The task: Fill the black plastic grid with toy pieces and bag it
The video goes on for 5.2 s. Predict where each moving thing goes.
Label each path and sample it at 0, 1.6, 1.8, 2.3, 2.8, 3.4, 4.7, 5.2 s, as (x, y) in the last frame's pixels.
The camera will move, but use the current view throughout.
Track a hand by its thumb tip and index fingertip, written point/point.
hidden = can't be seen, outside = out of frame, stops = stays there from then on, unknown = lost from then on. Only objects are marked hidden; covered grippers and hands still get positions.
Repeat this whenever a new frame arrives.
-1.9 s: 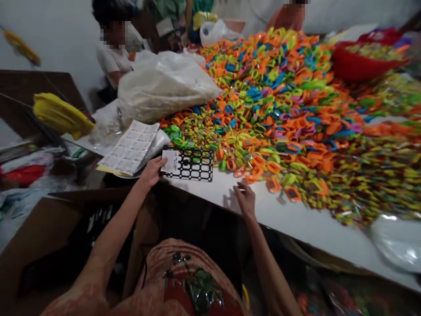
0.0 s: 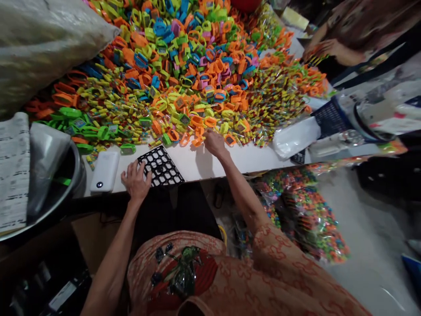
black plastic grid: (160, 167) (163, 170) (163, 170) (165, 169) (167, 169) (164, 175) (161, 172) (163, 171)
orange toy watch piece: hidden hidden hidden hidden (168, 147) (157, 148) (137, 153) hidden
right hand: (206, 140)/(201, 141) (142, 169)/(140, 168) (159, 140)/(154, 136) (169, 118)/(165, 119) (163, 164)/(166, 162) (149, 163)/(151, 162) (165, 131)/(159, 131) (158, 159)/(159, 158)

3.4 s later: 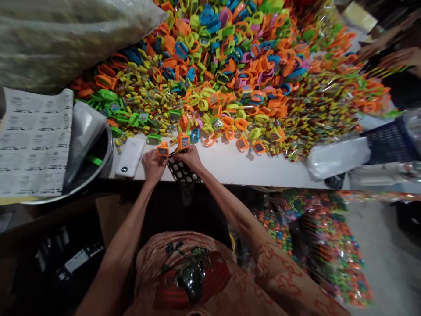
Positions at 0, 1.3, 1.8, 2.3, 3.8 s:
orange toy watch piece: (184, 140) (166, 143) hidden hidden hidden
green toy watch piece: hidden (185, 136) (192, 135) (189, 138) (179, 146)
left hand: (166, 159)/(165, 154) (173, 145)/(168, 132) (177, 146)/(172, 146) unknown
right hand: (173, 155)/(175, 154) (195, 124)/(188, 124) (183, 152)/(184, 151) (180, 154)/(183, 154) (176, 156)/(178, 155)

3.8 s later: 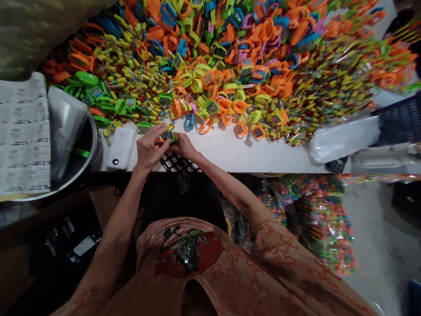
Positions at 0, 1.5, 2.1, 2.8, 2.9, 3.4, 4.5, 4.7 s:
orange toy watch piece: (159, 143) (144, 147) (146, 147) (141, 142) (140, 141) (141, 142) (140, 144) (143, 149)
green toy watch piece: (168, 136) (151, 140) (151, 141) (148, 138) (148, 137) (150, 138) stops
blue toy watch piece: (189, 122) (189, 122) (189, 122) (189, 122) (189, 122) (189, 122) (169, 131) (169, 131)
left hand: (168, 140)/(170, 129) (159, 144)/(156, 135) (157, 143)/(154, 132) (156, 144)/(152, 130) (156, 144)/(152, 130) (155, 143)/(151, 133) (155, 144)/(148, 131) (157, 147)/(151, 134)
right hand: (168, 147)/(170, 145) (156, 151)/(156, 150) (158, 151)/(157, 149) (156, 151)/(159, 153) (157, 150)/(158, 152) (157, 149)/(156, 150) (179, 132)/(177, 130) (186, 132)/(178, 126)

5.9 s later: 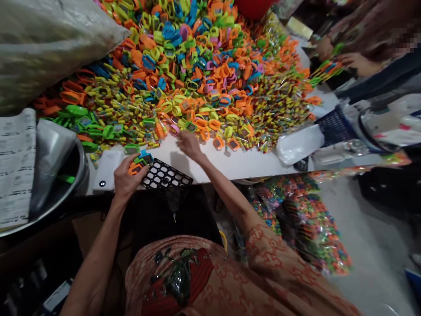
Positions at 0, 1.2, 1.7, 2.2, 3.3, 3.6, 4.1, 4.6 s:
black plastic grid: (165, 176) (166, 175) (165, 176) (165, 176) (163, 171) (168, 170) (169, 168) (166, 171)
yellow toy watch piece: hidden (171, 142) (160, 144) (150, 150) (150, 143) stops
green toy watch piece: (191, 127) (191, 127) (191, 127) (183, 137) (163, 157) (156, 164) (153, 167) (144, 173)
left hand: (147, 166)/(139, 154) (150, 163)/(145, 153) (150, 164)/(146, 154) (149, 163)/(144, 151) (142, 174)/(141, 172) (143, 174)/(141, 171) (143, 174)/(141, 172) (141, 176)/(142, 175)
right hand: (178, 145)/(173, 141) (169, 160)/(175, 159) (157, 161)/(158, 160) (182, 144)/(178, 142) unknown

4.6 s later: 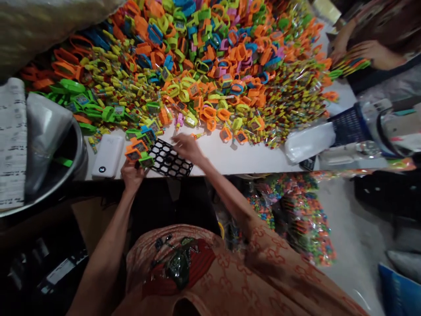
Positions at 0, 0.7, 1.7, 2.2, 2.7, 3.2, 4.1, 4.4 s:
orange toy watch piece: (191, 138) (164, 147) (150, 152) (150, 152) (151, 153) (152, 151) hidden hidden
pink toy watch piece: (180, 119) (180, 119) (188, 126) (173, 137) (165, 139) (163, 143) (158, 142) (157, 142)
left hand: (142, 164)/(143, 163) (144, 164)/(144, 161) (145, 164)/(145, 163) (146, 164)/(145, 163) (145, 165)/(145, 165) (144, 165)/(144, 165) (164, 145)/(161, 131) (162, 145)/(159, 136)
right hand: (175, 150)/(169, 146) (155, 159)/(159, 156) (182, 137)/(185, 139) (169, 151)/(171, 150) (160, 152)/(163, 151) (159, 153)/(163, 154) (164, 151)/(160, 144) (227, 130)/(226, 129)

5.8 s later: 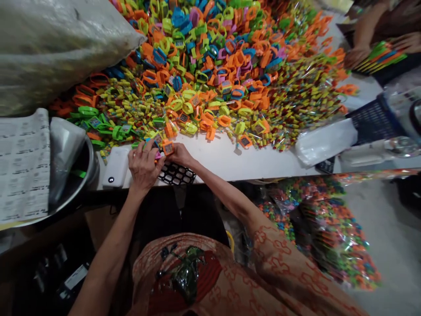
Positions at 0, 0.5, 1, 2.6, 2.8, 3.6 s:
blue toy watch piece: (154, 143) hidden hidden (149, 146) (149, 146) (145, 146)
orange toy watch piece: (168, 148) (161, 151) (162, 157) (165, 157) (165, 155) hidden
orange toy watch piece: (170, 130) (172, 127) (174, 123) (176, 140) (173, 141) (162, 148)

